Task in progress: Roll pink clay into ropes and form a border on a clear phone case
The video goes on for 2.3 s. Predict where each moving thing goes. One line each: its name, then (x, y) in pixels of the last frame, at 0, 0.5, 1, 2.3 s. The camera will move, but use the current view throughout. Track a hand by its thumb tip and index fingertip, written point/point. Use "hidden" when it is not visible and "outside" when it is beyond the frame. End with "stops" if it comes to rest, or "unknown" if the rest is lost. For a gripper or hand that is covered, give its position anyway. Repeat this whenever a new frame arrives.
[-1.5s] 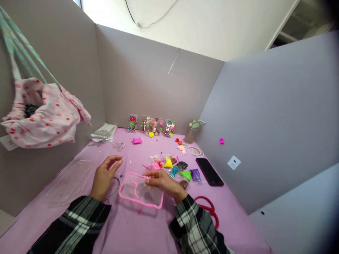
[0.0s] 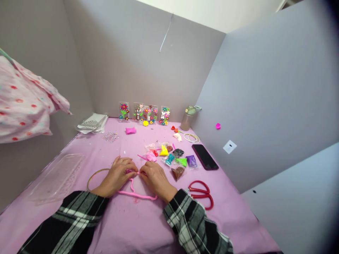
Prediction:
left hand: (136, 172)/(136, 174) (136, 172)/(136, 174) (137, 173)/(138, 175) (142, 174)/(143, 175)
right hand: (141, 175)/(141, 173) (144, 174)/(143, 175) (145, 175)/(145, 175) (154, 177)/(153, 178)

